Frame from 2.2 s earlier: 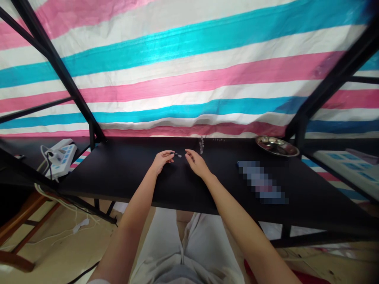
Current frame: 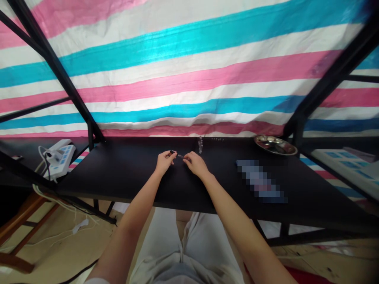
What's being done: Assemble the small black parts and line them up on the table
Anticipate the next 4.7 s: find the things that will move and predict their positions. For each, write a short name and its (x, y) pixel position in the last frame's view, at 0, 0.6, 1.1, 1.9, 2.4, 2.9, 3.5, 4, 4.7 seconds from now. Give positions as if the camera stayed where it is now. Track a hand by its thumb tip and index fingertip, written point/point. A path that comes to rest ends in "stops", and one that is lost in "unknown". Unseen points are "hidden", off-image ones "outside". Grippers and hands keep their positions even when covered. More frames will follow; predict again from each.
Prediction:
small black bolt: (175, 154) (192, 153) (194, 152) (190, 153) (187, 153) (185, 149) (188, 150) (187, 152) (186, 153)
small silver sleeve: (182, 157) (200, 154) (200, 154) (201, 155) (201, 155) (196, 151) (194, 153) (191, 155) (190, 155)
left hand: (176, 153)/(176, 153) (193, 155)/(189, 156) (194, 152)/(191, 154) (191, 157)/(192, 144) (187, 156)/(189, 154) (184, 151)/(185, 149) (185, 151)/(187, 148) (188, 152)/(189, 151) (187, 153)/(187, 152)
right hand: (184, 159)/(184, 159) (200, 153)/(200, 154) (199, 155)/(201, 155) (200, 157)/(202, 156) (200, 156)/(201, 155) (196, 155)/(195, 155) (193, 156)/(193, 156) (191, 156)/(191, 157) (189, 157)/(189, 158)

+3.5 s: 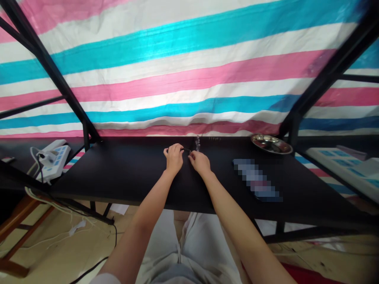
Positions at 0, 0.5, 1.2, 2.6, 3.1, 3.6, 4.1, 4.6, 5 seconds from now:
small black bolt: (185, 150) (183, 153) (182, 153) (146, 146) stops
small silver sleeve: (191, 153) (188, 155) (187, 156) hidden hidden (148, 150) stops
small silver sleeve: hidden hidden hidden hidden hidden (200, 154) (198, 151) (185, 153) (185, 156)
left hand: (182, 152)/(183, 148) (184, 153)/(186, 151) (184, 153)/(184, 152) (148, 149)/(147, 149) (155, 147)/(150, 139) (188, 154)/(193, 146) (177, 154)/(177, 151) stops
right hand: (190, 157)/(190, 156) (188, 157)/(188, 157) (186, 157)/(186, 158) (185, 158)/(183, 152) (192, 155)/(192, 155) (199, 155)/(199, 154) (197, 152)/(198, 152) (188, 157)/(188, 158) (187, 159)/(187, 160)

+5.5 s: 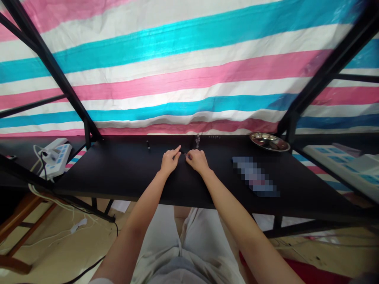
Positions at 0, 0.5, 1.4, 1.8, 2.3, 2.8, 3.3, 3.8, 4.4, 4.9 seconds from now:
small black bolt: (180, 152) (181, 155) (154, 140) (153, 143) stops
small silver sleeve: (185, 154) (184, 155) (154, 145) stops
left hand: (180, 153)/(181, 146) (182, 155)/(183, 153) (154, 139)/(154, 138) (153, 141)/(153, 140) (152, 142)/(152, 141) (152, 142)/(152, 141) (169, 132)/(173, 122) (188, 149)/(193, 141) (175, 151)/(175, 150) (171, 150)/(171, 149)
right hand: (187, 156)/(188, 158) (186, 157)/(185, 157) (184, 158)/(183, 159) (184, 158)/(183, 159) (184, 158)/(183, 159) (185, 159)/(183, 159) (186, 156)/(185, 157) (194, 153)/(196, 147) (191, 151)/(195, 146) (189, 150)/(187, 149)

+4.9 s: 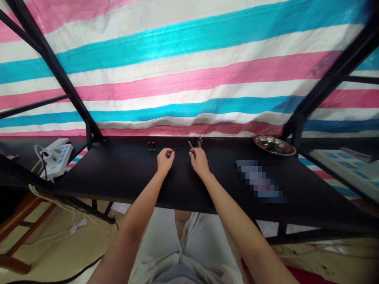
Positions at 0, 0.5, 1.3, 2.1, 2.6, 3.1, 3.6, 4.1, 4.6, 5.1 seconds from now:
small black bolt: (175, 151) (177, 150) (178, 153) (180, 152) (158, 144) stops
small silver sleeve: (191, 145) (186, 149) (185, 153) (185, 154) (159, 148) stops
left hand: (173, 152)/(172, 152) (174, 152)/(173, 151) (179, 155)/(179, 153) (178, 152)/(178, 153) (156, 141)/(157, 142) (156, 140)/(158, 142) (154, 140)/(156, 142) (159, 142)/(161, 140) (191, 152)/(195, 140) (189, 149)/(189, 148)
right hand: (191, 152)/(189, 152) (193, 151)/(191, 151) (192, 151)/(190, 149) (189, 154)/(186, 148) (188, 155)/(185, 150) (187, 155)/(185, 151) (187, 155)/(185, 151) (190, 154)/(187, 150) (199, 153)/(199, 149) (195, 156)/(198, 151)

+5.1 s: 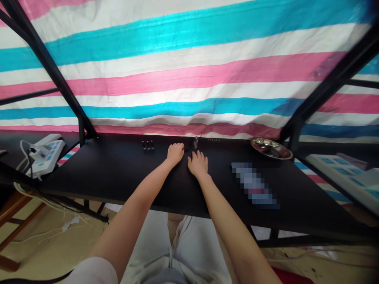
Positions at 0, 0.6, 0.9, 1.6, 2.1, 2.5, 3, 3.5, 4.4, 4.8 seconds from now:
small black bolt: hidden (171, 157) (170, 158) (171, 153) (172, 151) (171, 151) (173, 154) (179, 150) (157, 144) (157, 144)
small silver sleeve: hidden hidden (193, 145) (188, 145) (181, 148) (179, 150) (178, 152) (169, 150) (158, 148) (157, 148)
left hand: (184, 150)/(184, 149) (173, 157)/(172, 156) (173, 158)/(172, 157) (170, 155)/(169, 155) (169, 154)/(167, 154) (168, 154)/(166, 153) (173, 155)/(172, 155) (181, 153)/(182, 153) (158, 142)/(157, 142) (157, 142)/(156, 142)

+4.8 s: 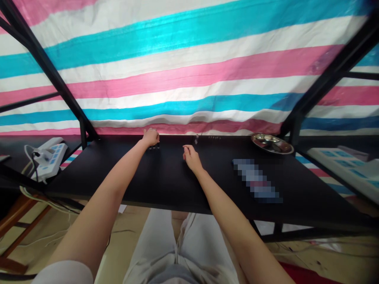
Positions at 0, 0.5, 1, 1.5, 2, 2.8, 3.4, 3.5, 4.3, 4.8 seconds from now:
small black bolt: hidden hidden hidden hidden hidden (168, 150) (169, 151) (170, 152) (173, 149) (177, 153)
small silver sleeve: hidden hidden hidden hidden hidden (196, 140) (193, 142) (191, 143) (182, 148) (182, 151)
left hand: (158, 142)/(157, 142) (157, 142)/(157, 142) (166, 133)/(168, 132) (186, 148)/(191, 137) (190, 143)/(190, 140) (171, 150)/(169, 150) (172, 151)/(171, 151) (173, 152)/(171, 151) (170, 150)/(169, 150) (178, 154)/(177, 153)
right hand: (185, 148)/(182, 147) (185, 148)/(182, 148) (188, 148)/(186, 148) (190, 152)/(196, 146) unknown

